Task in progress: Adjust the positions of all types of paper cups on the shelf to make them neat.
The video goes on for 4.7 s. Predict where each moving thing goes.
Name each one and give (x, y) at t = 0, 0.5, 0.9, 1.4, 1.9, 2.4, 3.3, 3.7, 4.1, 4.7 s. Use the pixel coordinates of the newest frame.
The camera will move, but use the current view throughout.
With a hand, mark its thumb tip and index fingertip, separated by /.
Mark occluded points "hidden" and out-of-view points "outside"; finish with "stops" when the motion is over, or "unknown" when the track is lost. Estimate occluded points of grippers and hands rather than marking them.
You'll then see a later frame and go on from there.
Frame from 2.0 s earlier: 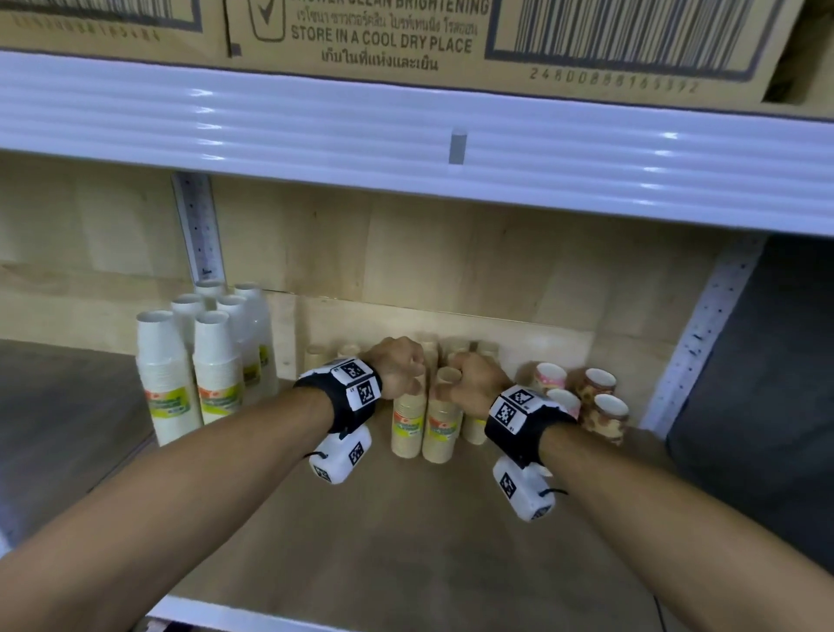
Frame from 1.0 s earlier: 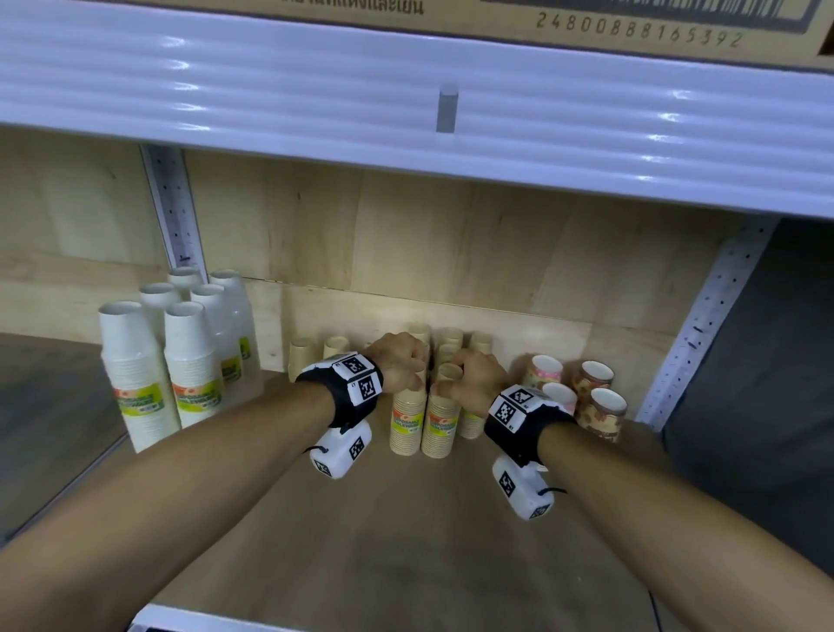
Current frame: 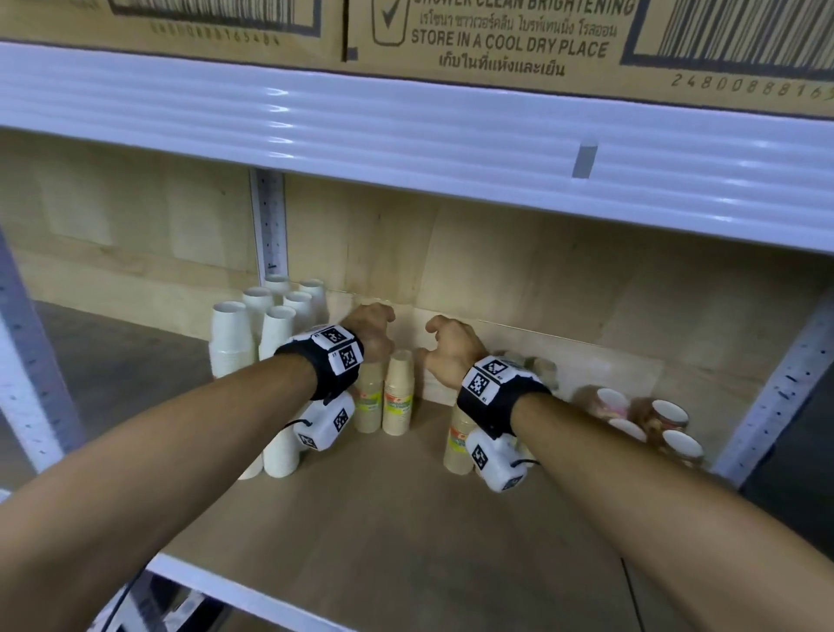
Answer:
brown paper cup stack: (369, 397) (358, 399) (358, 399) (367, 419) (429, 462) (498, 467) (492, 466) stops
brown paper cup stack: (399, 394) (391, 401) (392, 404) (403, 423) (465, 469) (532, 481) (531, 455) stops
left hand: (389, 341)/(388, 310) (373, 362)/(371, 349) (372, 362)/(369, 360) (383, 378)/(376, 368) (445, 415)/(443, 397) (509, 428)/(505, 410) (520, 432)/(510, 408) (514, 402)/(506, 383) (435, 304)/(425, 286) (245, 283)/(228, 278)
right hand: (416, 348)/(426, 324) (394, 362)/(398, 342) (394, 370)/(396, 367) (404, 387)/(406, 382) (459, 421)/(467, 412) (532, 436)/(533, 421) (540, 406)/(537, 404) (544, 387)/(545, 372) (459, 335)/(464, 317) (284, 318)/(300, 299)

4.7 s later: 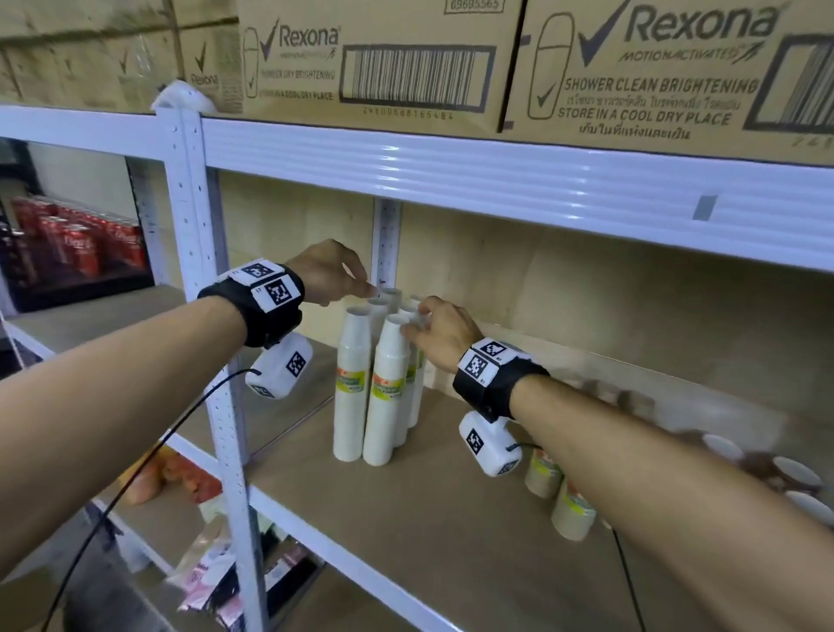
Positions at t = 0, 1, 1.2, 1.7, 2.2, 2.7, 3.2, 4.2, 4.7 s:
tall white paper cup stack: (351, 386) (351, 386) (370, 396) (461, 373) (493, 341) (491, 339) (490, 336) (466, 297) (466, 297)
tall white paper cup stack: (386, 391) (385, 391) (409, 401) (493, 381) (520, 352) (516, 347) (514, 347) (510, 294) (510, 294)
tall white paper cup stack: (377, 310) (377, 310) (377, 310) (377, 310) (377, 310) (377, 310) (377, 310) (377, 310) (367, 369)
tall white paper cup stack: (408, 378) (408, 378) (408, 378) (408, 378) (408, 378) (408, 378) (408, 378) (408, 378) (381, 354)
left hand: (379, 291)/(365, 287) (374, 337)/(364, 322) (396, 336)/(386, 324) (479, 322)/(470, 307) (509, 318)/(505, 300) (507, 319)/(503, 304) (509, 306)/(498, 288) (400, 274)/(390, 267) (386, 323)/(378, 305)
right hand: (405, 324)/(418, 309) (379, 341)/(394, 335) (402, 342)/(414, 331) (486, 325)/(506, 318) (517, 319)/(538, 306) (523, 319)/(534, 308) (528, 316)/(541, 304) (401, 305)/(423, 301) (391, 325)/(408, 309)

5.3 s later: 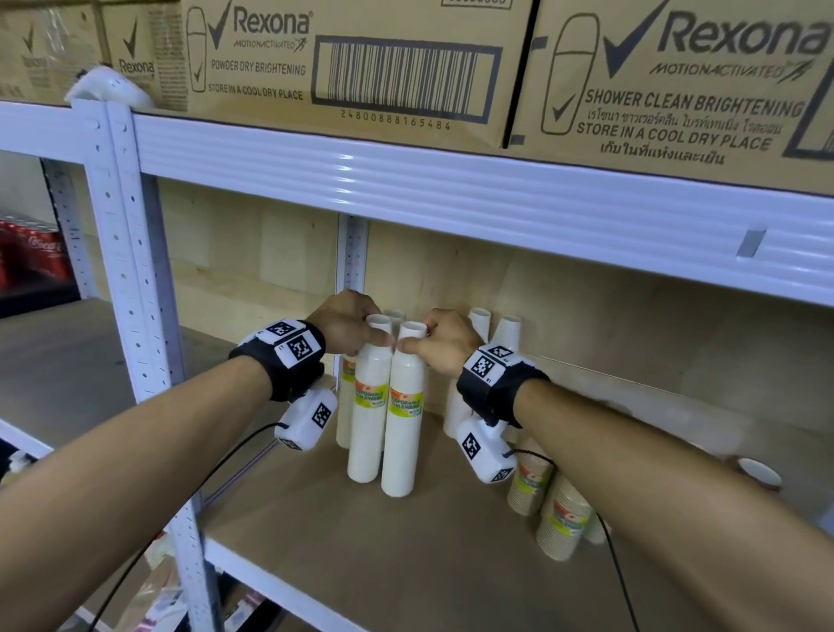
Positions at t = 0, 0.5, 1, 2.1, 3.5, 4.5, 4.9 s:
tall white paper cup stack: (370, 400) (434, 386) (458, 387) (460, 387) (473, 332) stops
tall white paper cup stack: (405, 409) (470, 396) (492, 393) (491, 390) (488, 403) stops
tall white paper cup stack: (347, 397) (347, 397) (347, 397) (347, 397) (350, 369) (407, 390) (442, 395)
tall white paper cup stack: (392, 387) (392, 387) (392, 387) (392, 387) (380, 376) (440, 401) (472, 408)
left hand: (392, 340)/(383, 329) (458, 334)/(450, 321) (479, 339)/(474, 326) (482, 335)/(475, 317) (373, 328)/(364, 312) (430, 338)/(430, 324) (462, 348)/(461, 334)
right hand: (398, 343)/(418, 340) (468, 339)/(482, 327) (488, 348)/(511, 336) (493, 333)/(513, 322) (379, 329)/(397, 309) (435, 340)/(454, 330) (473, 352)/(478, 327)

